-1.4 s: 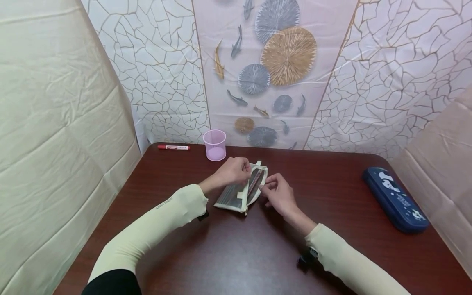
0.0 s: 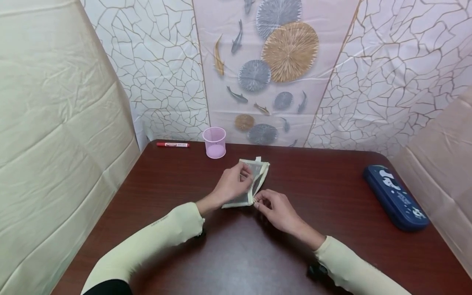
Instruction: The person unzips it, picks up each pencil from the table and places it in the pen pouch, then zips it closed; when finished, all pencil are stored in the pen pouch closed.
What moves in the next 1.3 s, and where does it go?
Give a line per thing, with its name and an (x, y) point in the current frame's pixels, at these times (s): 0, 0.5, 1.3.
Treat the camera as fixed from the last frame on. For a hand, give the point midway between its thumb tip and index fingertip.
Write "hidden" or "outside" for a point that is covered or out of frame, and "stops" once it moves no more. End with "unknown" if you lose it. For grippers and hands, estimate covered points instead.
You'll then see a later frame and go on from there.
left hand: (256, 175) (259, 206) (251, 207)

